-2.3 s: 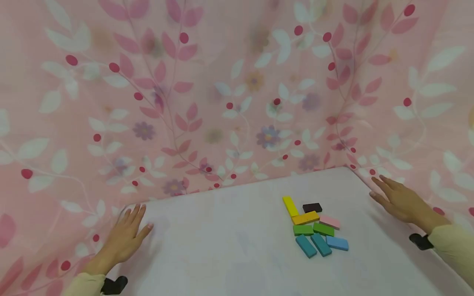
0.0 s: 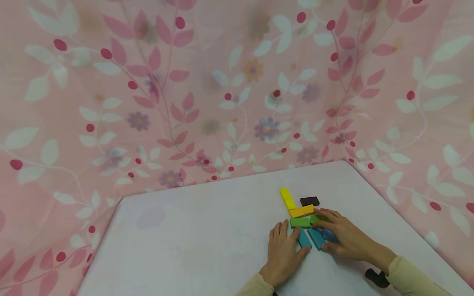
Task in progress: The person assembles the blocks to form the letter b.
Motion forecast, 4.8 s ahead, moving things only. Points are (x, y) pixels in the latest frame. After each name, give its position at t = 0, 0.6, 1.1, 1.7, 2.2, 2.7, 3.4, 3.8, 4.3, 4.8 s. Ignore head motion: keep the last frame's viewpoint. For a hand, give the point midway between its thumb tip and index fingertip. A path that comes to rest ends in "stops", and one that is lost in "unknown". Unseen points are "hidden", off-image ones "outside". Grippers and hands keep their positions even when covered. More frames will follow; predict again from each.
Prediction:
teal block: (304, 239) (297, 241) (277, 236) (254, 236) (246, 238) (241, 237) (237, 235) stops
teal block: (316, 238) (315, 241) (306, 249) (279, 260) (257, 259) (250, 259) (242, 258) stops
left hand: (305, 239) (299, 242) (277, 239) (254, 239) (246, 241) (240, 240) (235, 235) (235, 236) (238, 243) (241, 246)
right hand: (315, 240) (313, 242) (304, 254) (277, 263) (255, 262) (246, 264) (237, 263) stops

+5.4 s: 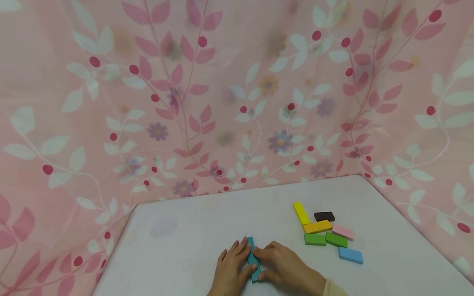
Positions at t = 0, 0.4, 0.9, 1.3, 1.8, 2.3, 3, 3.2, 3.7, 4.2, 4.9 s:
teal block: (251, 247) (250, 247) (251, 245) (250, 245) (250, 246) (250, 245) (253, 253) (254, 258) stops
teal block: (256, 271) (256, 272) (254, 269) (254, 271) (254, 271) (254, 270) (255, 281) stops
left hand: (253, 258) (254, 258) (255, 259) (254, 260) (254, 260) (254, 260) (257, 269) (257, 273) stops
right hand: (252, 266) (251, 267) (250, 266) (250, 268) (251, 268) (251, 269) (251, 276) (262, 260) (304, 213) (302, 218) (301, 219)

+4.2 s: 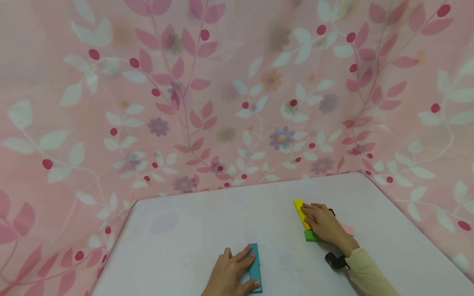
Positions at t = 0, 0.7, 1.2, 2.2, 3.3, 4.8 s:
yellow block: (300, 210) (299, 209) (298, 208) (269, 214) (248, 229) (249, 230)
right hand: (303, 215) (302, 216) (299, 215) (266, 221) (246, 236) (248, 226)

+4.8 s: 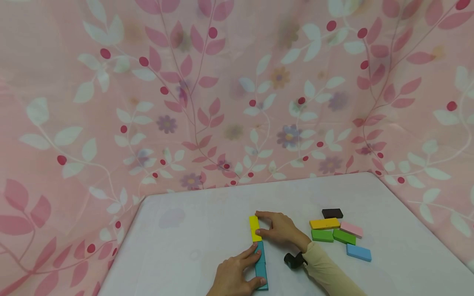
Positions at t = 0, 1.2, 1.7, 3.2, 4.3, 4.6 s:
orange block: (324, 224) hidden (323, 226) (282, 212) (269, 203) (261, 200)
right hand: (254, 225) (289, 213) (320, 227) (276, 205) (270, 203) (261, 200)

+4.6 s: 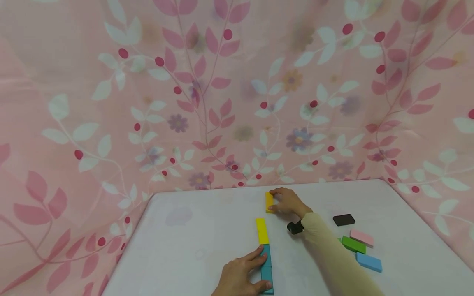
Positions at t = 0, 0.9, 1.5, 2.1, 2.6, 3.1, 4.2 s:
orange block: (270, 202) (260, 207) stops
right hand: (268, 202) (259, 207) stops

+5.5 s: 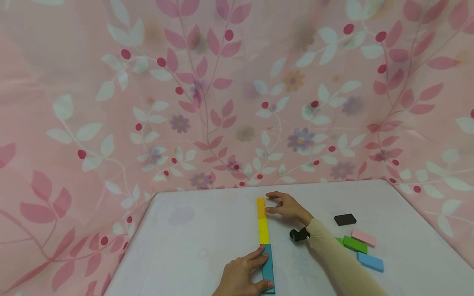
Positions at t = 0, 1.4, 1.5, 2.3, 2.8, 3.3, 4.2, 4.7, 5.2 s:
dark brown block: (345, 220) (342, 218) (341, 218) (326, 220) (308, 222) (284, 224) (277, 226) stops
right hand: (264, 204) (335, 219) (334, 219) (329, 221) (310, 223) (287, 223) (279, 223) stops

